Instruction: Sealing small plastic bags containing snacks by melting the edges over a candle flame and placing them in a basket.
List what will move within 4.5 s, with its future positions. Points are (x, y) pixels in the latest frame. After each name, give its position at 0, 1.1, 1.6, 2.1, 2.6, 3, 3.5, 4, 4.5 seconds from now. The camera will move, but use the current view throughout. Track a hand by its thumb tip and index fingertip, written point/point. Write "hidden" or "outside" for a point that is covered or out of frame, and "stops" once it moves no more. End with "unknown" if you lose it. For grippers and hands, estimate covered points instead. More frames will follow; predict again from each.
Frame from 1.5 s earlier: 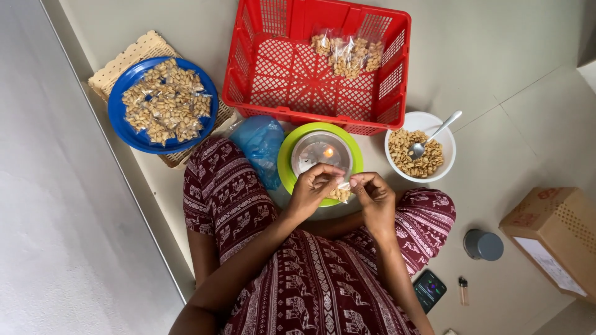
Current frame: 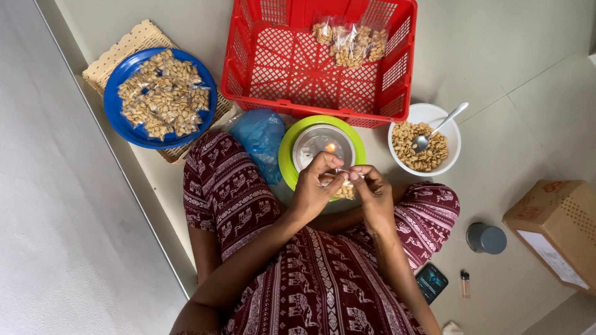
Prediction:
small clear plastic bag of peanuts: (344, 188) (340, 182) (340, 179) (341, 172) (340, 169) (336, 167) (331, 166) (326, 164) (320, 166)
left hand: (343, 174)/(340, 161) (334, 167)/(335, 165) (329, 165)/(329, 163) (332, 159)/(330, 158) (332, 154)/(330, 153) (329, 153)/(326, 151) (322, 150)/(321, 148) (316, 150)/(315, 149) (310, 151)/(309, 153)
right hand: (352, 172)/(349, 168) (352, 166)/(345, 167) (349, 163)/(350, 164) (353, 162)/(352, 163) (354, 160)/(353, 162) (350, 157)/(350, 159) (344, 155)/(343, 157) (338, 152)/(337, 155) (333, 153)/(330, 153)

